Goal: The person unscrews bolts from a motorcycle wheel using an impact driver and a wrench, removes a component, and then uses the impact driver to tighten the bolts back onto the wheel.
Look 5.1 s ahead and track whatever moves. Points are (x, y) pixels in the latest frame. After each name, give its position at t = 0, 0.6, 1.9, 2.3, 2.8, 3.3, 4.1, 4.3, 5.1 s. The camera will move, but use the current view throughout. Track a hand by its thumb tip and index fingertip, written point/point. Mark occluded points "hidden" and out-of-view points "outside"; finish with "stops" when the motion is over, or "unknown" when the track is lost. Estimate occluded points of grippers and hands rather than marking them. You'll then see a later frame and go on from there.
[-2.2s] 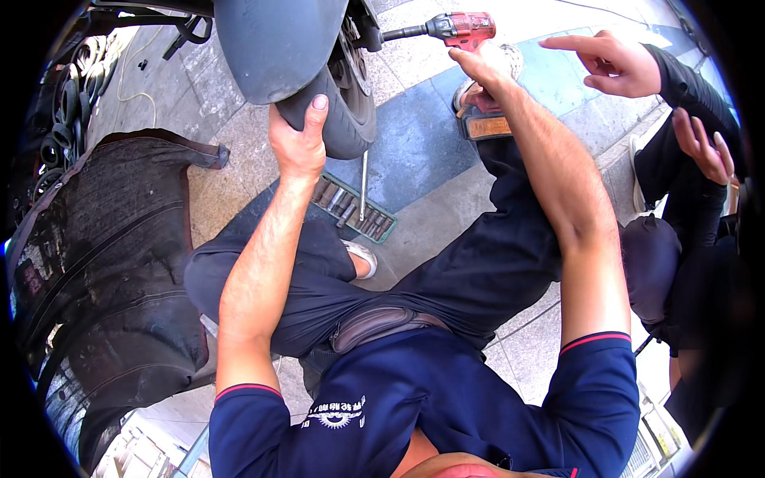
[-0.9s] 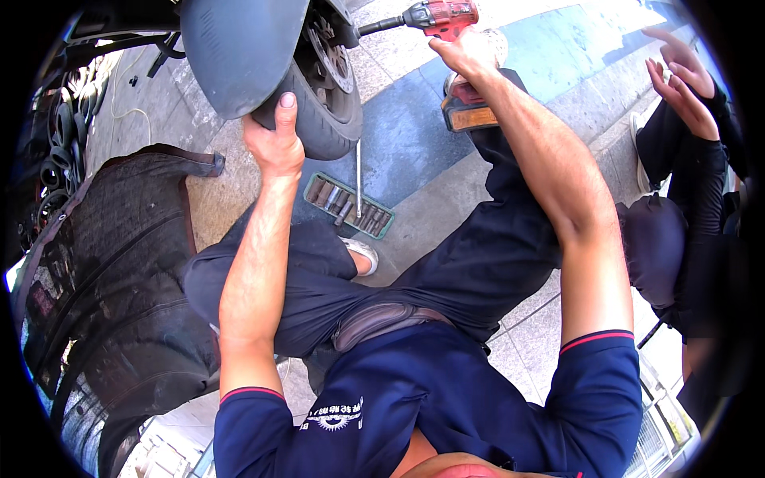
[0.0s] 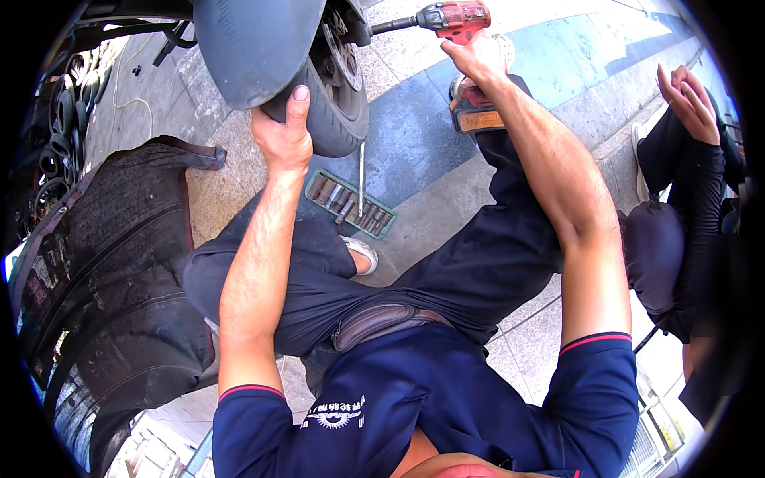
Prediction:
red cordless impact driver: (469, 42) (467, 42) (468, 49) (449, 130) (450, 198) (432, 177) stops
L-shaped metal socket wrench: (361, 173) (361, 173) (361, 173) (361, 173) (361, 173) (359, 143) (334, 168) (284, 158) (264, 156)
motorcycle front wheel with gray fender: (322, 74) (322, 75) (306, 84) (285, 93) (335, 47) (328, 50) stops
right hand: (444, 43)/(470, 49) (446, 43)/(469, 49) (461, 38)/(465, 39) (455, 113)/(456, 119) (437, 153)/(442, 148) (372, 177)/(380, 174) (381, 171)/(396, 161) (338, 163)/(356, 153) (312, 158)/(335, 145)

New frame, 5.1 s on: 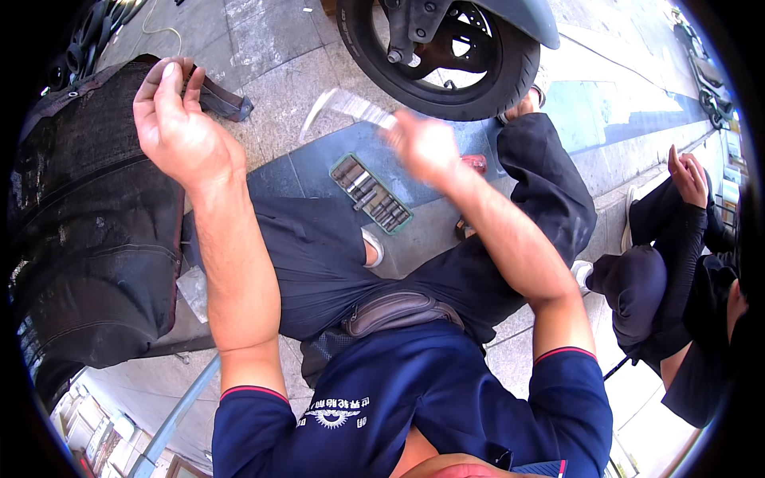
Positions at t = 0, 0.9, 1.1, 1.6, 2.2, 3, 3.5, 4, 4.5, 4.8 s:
red cordless impact driver: (472, 182) (472, 182) (472, 182) (472, 182) (472, 182) (472, 182) (466, 188) (482, 152) (531, 116) (531, 115)
L-shaped metal socket wrench: (362, 110) (382, 95) (411, 81) (352, 135) (397, 163) (415, 194) stops
motorcycle front wheel with gray fender: (439, 42) (439, 42) (439, 42) (439, 42) (439, 42) (456, 59) (396, 61) (463, 71) (423, 65) (408, 66)
left hand: (167, 73)/(167, 64) (172, 82)/(175, 70) (175, 76)/(178, 64) (166, 82)/(166, 73) (382, 62)/(362, 65) (364, 48)/(376, 61) (320, 30)/(339, 31) (476, 106)/(417, 53) (418, 87)/(356, 50) (403, 88)/(345, 51)
right hand: (381, 134)/(403, 129) (389, 127)/(411, 129) (417, 100)/(434, 112) (369, 152)/(393, 147) (395, 176)/(403, 182) (513, 98)/(495, 89) (455, 185)/(462, 187) (468, 133)/(472, 143) (521, 89)/(520, 93) (520, 91)/(511, 95)

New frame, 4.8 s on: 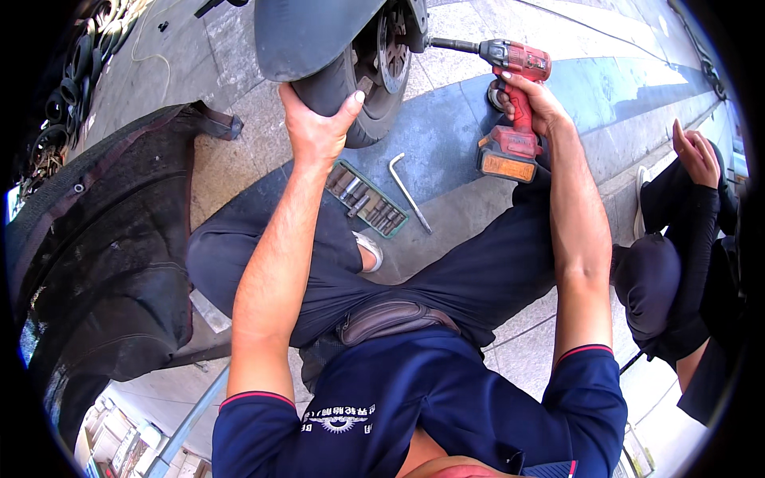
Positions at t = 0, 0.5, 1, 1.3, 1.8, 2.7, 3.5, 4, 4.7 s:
L-shaped metal socket wrench: (406, 192) (406, 192) (406, 192) (406, 192) (408, 191) (323, 99) (276, 54) (280, 67) (322, 52)
left hand: (363, 93)/(302, 65) (355, 96)/(297, 67) (354, 98)/(298, 70) (354, 100)/(300, 72) (394, 161)/(391, 171) (328, 100)/(342, 100) (316, 56)/(318, 67) (309, 64)/(315, 70) (326, 57)/(332, 67)
right hand: (503, 75)/(495, 81) (497, 85)/(497, 89) (495, 86)/(497, 88) (495, 87)/(497, 88) (497, 85)/(491, 86) (519, 70)/(518, 82) (518, 74)/(522, 85) (525, 71)/(521, 82) (524, 69)/(518, 82)

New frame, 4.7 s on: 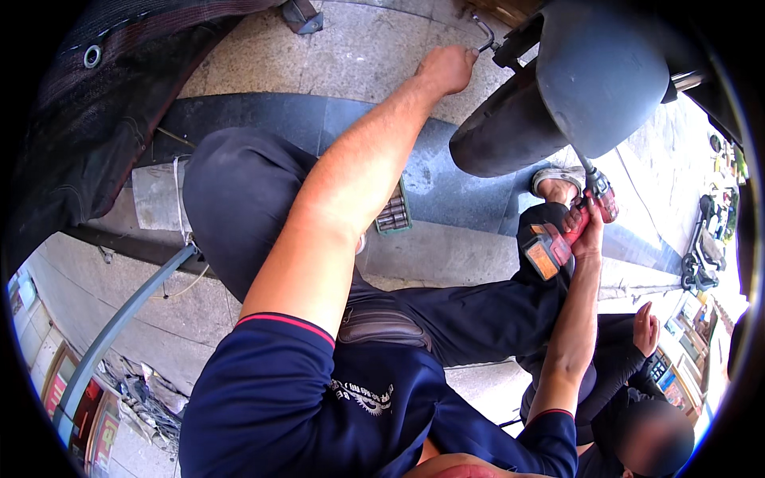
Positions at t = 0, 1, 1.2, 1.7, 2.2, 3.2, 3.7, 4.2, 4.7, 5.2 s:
L-shaped metal socket wrench: (480, 49) (436, 24) (427, 20) hidden hidden (402, 91) (414, 22) (471, 49) (444, 77) (415, 109)
left hand: (474, 53)/(462, 61) (461, 57)/(450, 60) (442, 40)/(436, 46) (451, 42)/(445, 43) (442, 39)/(435, 26) (456, 51)/(454, 42) (425, 26)/(421, 25) (459, 59)/(454, 56) (476, 63)/(469, 54) (472, 69)/(468, 59)

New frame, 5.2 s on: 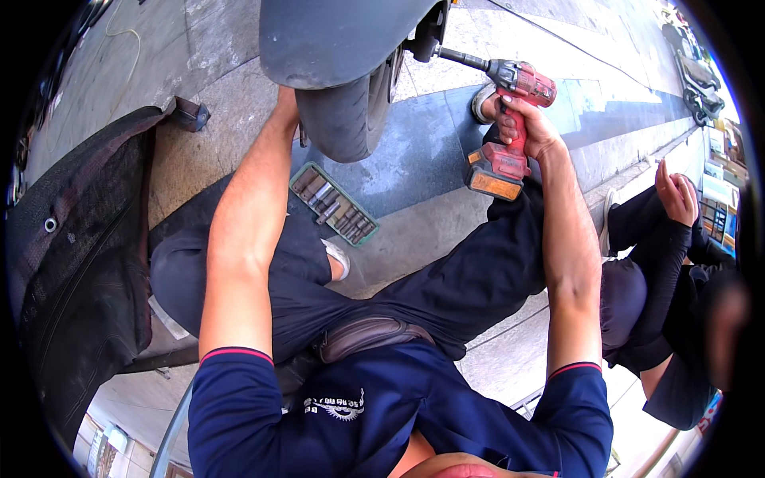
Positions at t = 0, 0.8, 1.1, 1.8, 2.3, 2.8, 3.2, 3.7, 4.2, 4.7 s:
red cordless impact driver: (514, 121) (525, 130) (483, 176) (430, 219) stops
L-shaped metal socket wrench: (302, 131) (298, 142) (303, 150) (336, 99) (384, 93) (432, 76) (418, 86) (417, 85) (420, 83) (397, 89)
motorcycle front wheel with gray fender: (347, 82) (347, 82) (347, 82) (387, 62) (412, 53) stops
left hand: (324, 63)/(319, 56) (310, 87)/(311, 89) (312, 103)/(315, 111) (340, 101)/(337, 108) (342, 85)/(322, 79) (348, 50)/(341, 66) (346, 52)/(342, 64) (360, 56)/(340, 63) (339, 57)/(358, 70) (359, 67)/(340, 65)
right hand: (504, 98)/(503, 110) (521, 106)/(509, 105) (468, 157)/(469, 159) (366, 203)/(375, 169) (394, 132)/(405, 134) (440, 112)/(449, 124) (428, 126)/(437, 134) (426, 127)/(433, 135) (427, 126)/(434, 135) (411, 130)/(418, 126)

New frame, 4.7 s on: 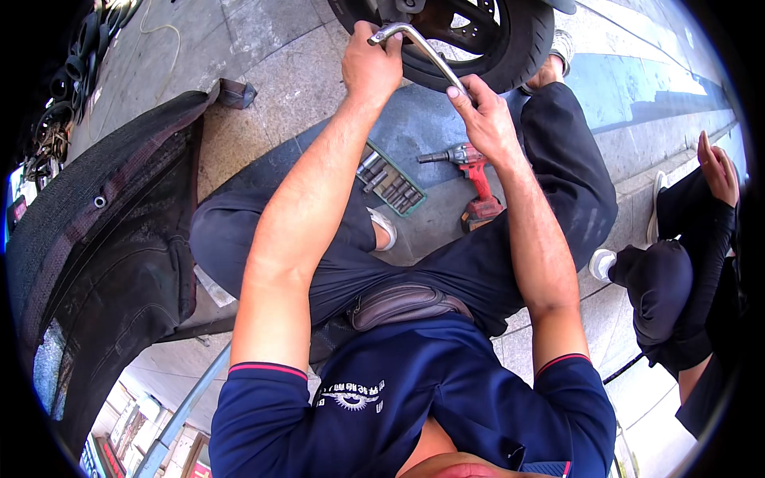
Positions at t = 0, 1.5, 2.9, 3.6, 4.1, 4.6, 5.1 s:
L-shaped metal socket wrench: (432, 54) (405, 59) (350, 93) (412, 53) (347, 97) (362, 78) (412, 114)
left hand: (394, 37)/(376, 36) (335, 130)/(322, 126) (338, 62)/(347, 66) (336, 56)/(360, 58) (333, 56)/(358, 58) (336, 57)/(361, 59) (318, 44)/(335, 47)
right hand: (449, 91)/(456, 90) (418, 99)/(430, 96) (386, 116)/(400, 106) (424, 79)/(438, 83) (380, 121)/(398, 112) (386, 106)/(402, 106) (416, 135)/(425, 134)

